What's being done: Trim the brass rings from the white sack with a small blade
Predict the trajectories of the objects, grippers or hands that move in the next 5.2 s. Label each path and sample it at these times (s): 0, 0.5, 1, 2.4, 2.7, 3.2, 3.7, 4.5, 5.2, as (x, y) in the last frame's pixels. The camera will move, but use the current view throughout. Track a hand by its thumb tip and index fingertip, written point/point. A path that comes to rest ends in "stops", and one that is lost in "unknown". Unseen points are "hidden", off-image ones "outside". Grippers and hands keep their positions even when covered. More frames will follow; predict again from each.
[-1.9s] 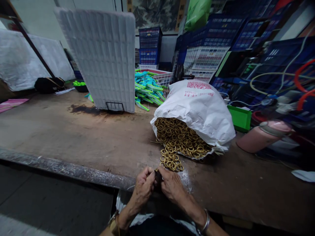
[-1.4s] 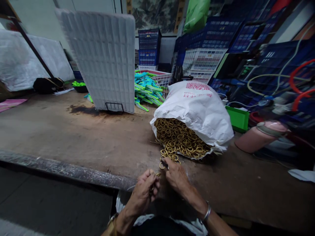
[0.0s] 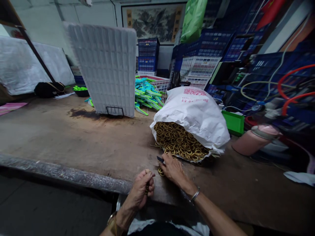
small dark trimming blade: (160, 160) (169, 169) (169, 164) (160, 177) (159, 173) (169, 154) (168, 155) (162, 174) (165, 171)
small bunch of brass rings: (147, 188) hidden hidden (149, 179) (149, 182) (150, 191) (148, 186) hidden hidden
brass ring: (161, 172) (162, 172) (163, 175) (158, 173) (158, 175) (156, 176) (154, 173) hidden hidden
left hand: (153, 172)/(152, 176) (158, 168)/(157, 172) (161, 177)/(164, 173) (159, 174)/(157, 179) (159, 177)/(157, 183) (155, 175)/(156, 182) (153, 171)/(153, 173) (157, 171)/(157, 177) (158, 172)/(156, 181)
right hand: (162, 163)/(163, 161) (162, 166)/(163, 172) (160, 170)/(163, 174) (166, 182)/(159, 179) (167, 177)/(161, 174) (170, 155)/(171, 154) (171, 158)/(169, 156) (163, 177)/(159, 175) (159, 170)/(160, 177)

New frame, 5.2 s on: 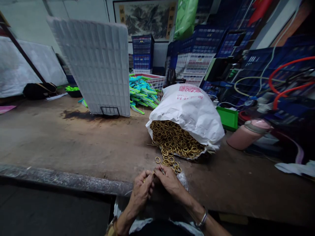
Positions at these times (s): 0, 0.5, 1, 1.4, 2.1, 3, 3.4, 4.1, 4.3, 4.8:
small dark trimming blade: (162, 170) (163, 172) (156, 179) (159, 158) (154, 157) (155, 173) (160, 171) (158, 178) (155, 180) (155, 181)
small bunch of brass rings: hidden hidden (144, 183) (146, 192) (140, 187) (142, 183) (142, 183) (139, 184) (141, 185) (142, 186)
brass ring: (155, 173) (155, 173) (153, 174) (150, 177) hidden hidden hidden hidden hidden hidden
brass ring: (157, 160) (157, 160) (157, 160) (157, 160) (157, 160) (151, 176) stops
left hand: (155, 172)/(153, 181) (153, 173)/(153, 181) (153, 174)/(151, 181) (149, 176)/(150, 183) (144, 173)/(145, 176) (153, 176)/(151, 183) (153, 176)/(151, 183) (150, 175)/(149, 184) (152, 175)/(149, 184) (152, 177)/(150, 187)
right hand: (155, 169)/(157, 176) (158, 169)/(157, 176) (162, 182)/(155, 179) (164, 163)/(161, 160) (157, 159)/(158, 155) (154, 174)/(152, 175) (154, 169)/(155, 178) (157, 178)/(154, 179) (161, 185)/(153, 180) (160, 185)/(154, 181)

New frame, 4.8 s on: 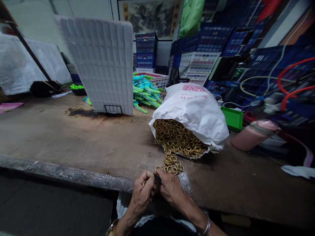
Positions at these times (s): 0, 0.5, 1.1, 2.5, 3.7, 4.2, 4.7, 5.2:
small dark trimming blade: (157, 179) (161, 172) (159, 171) (162, 169) (159, 171) (155, 179) (154, 171) (182, 157)
small bunch of brass rings: (145, 183) (142, 189) (140, 185) (145, 180) (144, 182) (144, 181) (142, 182) (144, 189)
brass ring: (156, 174) (147, 176) hidden hidden hidden hidden hidden hidden
brass ring: hidden (157, 170) hidden (155, 174) (155, 177) (153, 173) (151, 176) hidden
left hand: (155, 174)/(153, 184) (147, 173)/(148, 180) (142, 170)/(144, 174) (156, 173)/(154, 179) (156, 175)/(152, 182) (155, 176)/(152, 182) (153, 178)/(150, 184) (147, 173)/(148, 178)
right hand: (162, 182)/(156, 179) (167, 174)/(162, 170) (166, 175)/(161, 172) (154, 171)/(156, 175) (167, 176)/(161, 173) (160, 178)/(156, 179) (162, 174)/(158, 173) (177, 154)/(175, 156)

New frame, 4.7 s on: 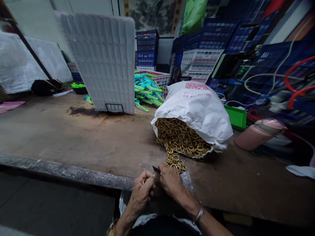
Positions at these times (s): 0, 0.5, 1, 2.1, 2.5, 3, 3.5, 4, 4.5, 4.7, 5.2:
small dark trimming blade: (157, 170) (185, 156) (183, 157) (186, 152) (191, 171) (184, 168) (183, 166) (182, 170) (179, 168) (180, 168) (175, 172)
small bunch of brass rings: (145, 182) (147, 188) (146, 184) (158, 179) (159, 177) (164, 181) (163, 177) (161, 173) stops
left hand: (156, 177)/(153, 184) (151, 172)/(151, 177) (150, 171)/(151, 172) (163, 166)/(159, 170) (165, 164)/(161, 170) (171, 172)/(169, 171) (173, 170)/(171, 172) (173, 169)/(170, 175) stops
right hand: (165, 173)/(161, 172) (180, 154)/(178, 156) (181, 157)/(180, 157) (185, 153)/(184, 155) (188, 170)/(188, 171) (185, 170)/(183, 168) (182, 169)/(180, 168) (174, 166)/(174, 172) (171, 167)/(173, 172) (171, 166)/(173, 172) (178, 175)/(172, 172)

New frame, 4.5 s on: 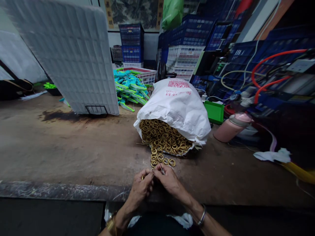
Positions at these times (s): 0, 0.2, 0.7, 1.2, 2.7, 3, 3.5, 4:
small bunch of brass rings: (143, 178) (143, 177) (142, 178) (143, 184) (142, 185) (144, 186) (141, 183) (139, 183)
brass ring: hidden hidden hidden (160, 178) (155, 172) (152, 178) stops
left hand: (155, 172)/(153, 179) (153, 172)/(152, 180) (153, 172)/(150, 179) (155, 178)/(152, 187) (152, 180)/(154, 178) (153, 181)/(157, 182) (154, 180)/(154, 185) (152, 179)/(150, 185)
right hand: (154, 170)/(156, 174) (154, 169)/(156, 175) (161, 177)/(155, 174) (166, 176)/(159, 172) (156, 174)/(156, 171) (154, 174)/(154, 175) (151, 175)/(154, 182) (156, 174)/(155, 182)

